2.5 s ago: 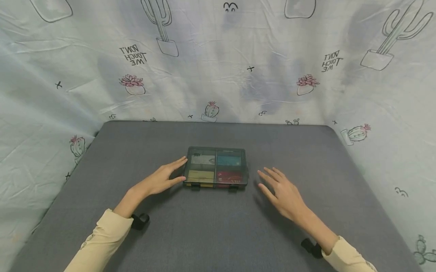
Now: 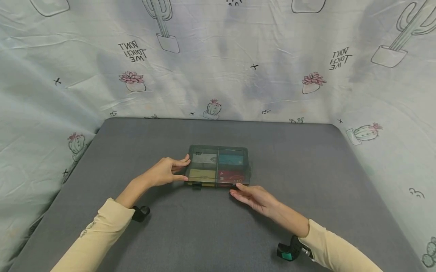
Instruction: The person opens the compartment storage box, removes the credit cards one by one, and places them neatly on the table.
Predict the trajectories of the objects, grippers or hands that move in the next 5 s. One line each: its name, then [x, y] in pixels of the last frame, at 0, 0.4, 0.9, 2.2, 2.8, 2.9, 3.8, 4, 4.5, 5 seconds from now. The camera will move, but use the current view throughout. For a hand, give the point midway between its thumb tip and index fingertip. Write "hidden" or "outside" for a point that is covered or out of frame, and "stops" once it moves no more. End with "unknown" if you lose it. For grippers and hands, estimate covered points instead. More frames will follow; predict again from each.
right hand: [236, 187] [235, 187] [234, 187] [233, 197] [204, 198] [199, 196] [192, 183] [191, 184] [190, 184] [194, 191]

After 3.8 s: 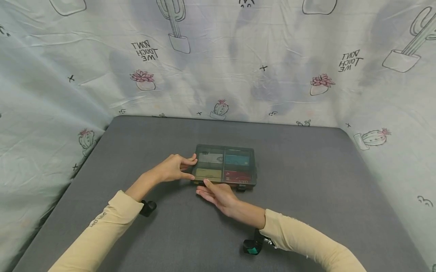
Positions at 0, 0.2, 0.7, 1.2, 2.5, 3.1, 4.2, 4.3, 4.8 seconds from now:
right hand: [201, 183] [200, 183] [199, 184] [202, 191] [255, 183] [251, 181] [256, 157] [257, 152] [255, 131]

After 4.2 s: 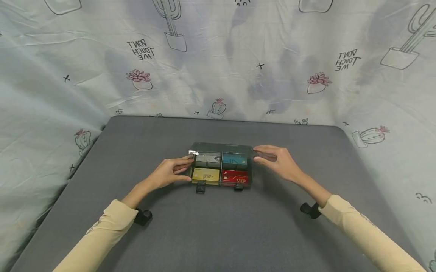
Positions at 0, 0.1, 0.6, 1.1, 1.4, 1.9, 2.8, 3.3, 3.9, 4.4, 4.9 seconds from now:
right hand: [254, 155] [254, 150] [252, 129] [251, 120] [249, 126] [245, 133] [245, 135] [245, 136] [245, 138] [248, 139] [255, 148]

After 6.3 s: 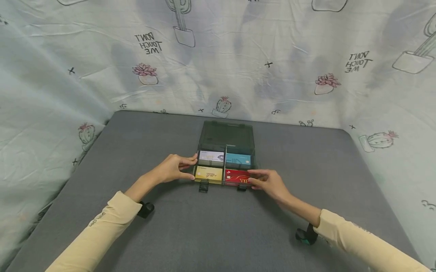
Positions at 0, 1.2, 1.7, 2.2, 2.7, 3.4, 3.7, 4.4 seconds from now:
red VIP card: [238, 176] [238, 176] [239, 175] [241, 174] [248, 173] [254, 177] [261, 172] [274, 166]
right hand: [247, 178] [245, 181] [251, 174] [249, 170] [255, 169] [259, 177] [267, 173] [281, 167]

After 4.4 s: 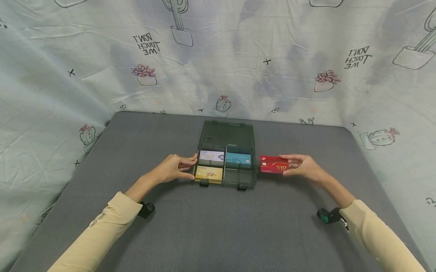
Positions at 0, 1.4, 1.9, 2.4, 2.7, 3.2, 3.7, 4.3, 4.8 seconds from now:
red VIP card: [275, 165] [275, 149] [276, 145] [277, 138] [277, 135] [275, 134] [274, 133] stops
right hand: [281, 166] [280, 151] [281, 146] [283, 139] [282, 137] [280, 134] [278, 134] stops

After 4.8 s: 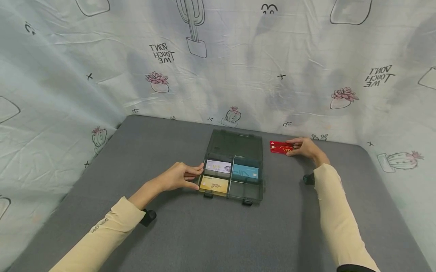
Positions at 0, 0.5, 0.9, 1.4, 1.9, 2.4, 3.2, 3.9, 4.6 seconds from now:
right hand: [286, 148] [287, 148] [287, 148] [288, 149] [293, 148] [301, 145] [289, 152] [257, 173] [226, 188]

